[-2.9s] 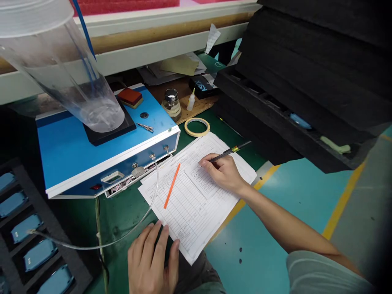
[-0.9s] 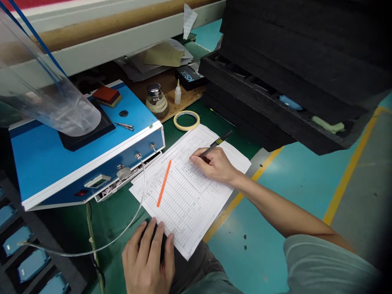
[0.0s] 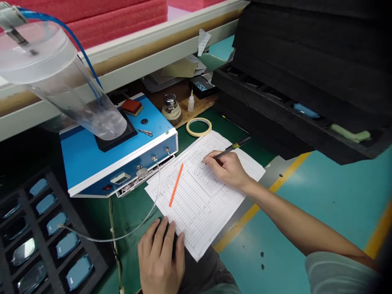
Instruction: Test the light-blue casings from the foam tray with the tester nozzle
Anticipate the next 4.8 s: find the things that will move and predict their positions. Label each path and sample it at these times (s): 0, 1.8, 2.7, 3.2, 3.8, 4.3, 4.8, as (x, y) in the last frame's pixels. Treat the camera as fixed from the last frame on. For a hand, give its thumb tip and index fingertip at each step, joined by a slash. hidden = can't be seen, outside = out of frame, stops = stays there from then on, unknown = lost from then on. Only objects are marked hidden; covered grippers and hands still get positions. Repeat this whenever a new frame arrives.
right hand: (205, 158)/(204, 166) (200, 160)/(199, 163) (207, 156)/(209, 164) (207, 165)/(209, 172) (206, 165)/(209, 175) (206, 164)/(207, 172) (207, 164)/(206, 171)

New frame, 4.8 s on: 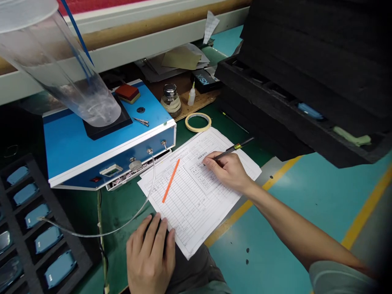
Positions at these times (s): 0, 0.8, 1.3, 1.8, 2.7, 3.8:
black pen with yellow band: (228, 151) (232, 152) (231, 152) (224, 139) (221, 120) (229, 143)
tester nozzle on clear tube: (42, 219) (42, 219) (42, 219) (42, 219) (42, 219) (76, 195)
left hand: (168, 228)/(168, 220) (168, 226)/(168, 218) (169, 228)/(169, 219) (168, 238)/(168, 230) (165, 240)/(162, 216) outside
right hand: (204, 160)/(203, 167) (204, 159)/(203, 167) (205, 158)/(204, 165) (224, 149)/(216, 156) (222, 140)/(229, 132) outside

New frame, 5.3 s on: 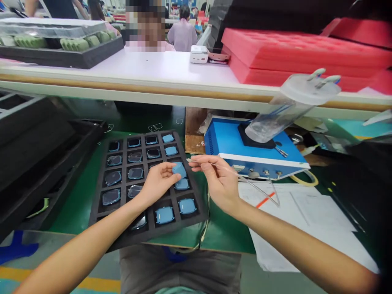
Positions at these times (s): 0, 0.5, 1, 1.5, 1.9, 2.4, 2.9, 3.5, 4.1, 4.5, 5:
tester nozzle on clear tube: (190, 161) (191, 181) (190, 181) (190, 181) (190, 181) (183, 179) (178, 176) (179, 176) (187, 179) (186, 179) (181, 176)
light-blue watch casing: (179, 171) (183, 177) (184, 177) (184, 177) (184, 178) (183, 175) (184, 174) (184, 175) (185, 177) (185, 177) (186, 174)
left hand: (184, 177)/(180, 169) (186, 181)/(183, 175) (187, 182)/(184, 174) (187, 182)/(185, 175) (186, 182)/(184, 174) (186, 179)/(182, 172) stops
right hand: (203, 164)/(195, 164) (200, 175)/(194, 175) (199, 176)/(193, 175) (199, 176)/(193, 175) (198, 176)/(193, 175) (197, 173)/(192, 172) (199, 171)/(192, 170) (200, 172)/(193, 171) (198, 177)/(192, 176) (198, 176)/(192, 176) (198, 173)/(192, 173)

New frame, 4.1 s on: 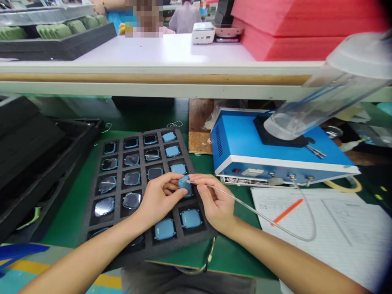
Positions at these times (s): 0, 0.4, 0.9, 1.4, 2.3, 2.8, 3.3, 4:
light-blue watch casing: (185, 185) (186, 184) (187, 181) (159, 203) (160, 200) (161, 198) hidden hidden
light-blue watch casing: (155, 173) (155, 173) (155, 173) (155, 173) (184, 186) (182, 187) (183, 188) (185, 182)
left hand: (188, 190)/(186, 179) (188, 190)/(185, 179) (189, 186)/(184, 176) (154, 196)/(162, 190) (189, 193)/(180, 183) (189, 193)/(182, 184) (187, 193)/(182, 184) (187, 188)/(180, 179)

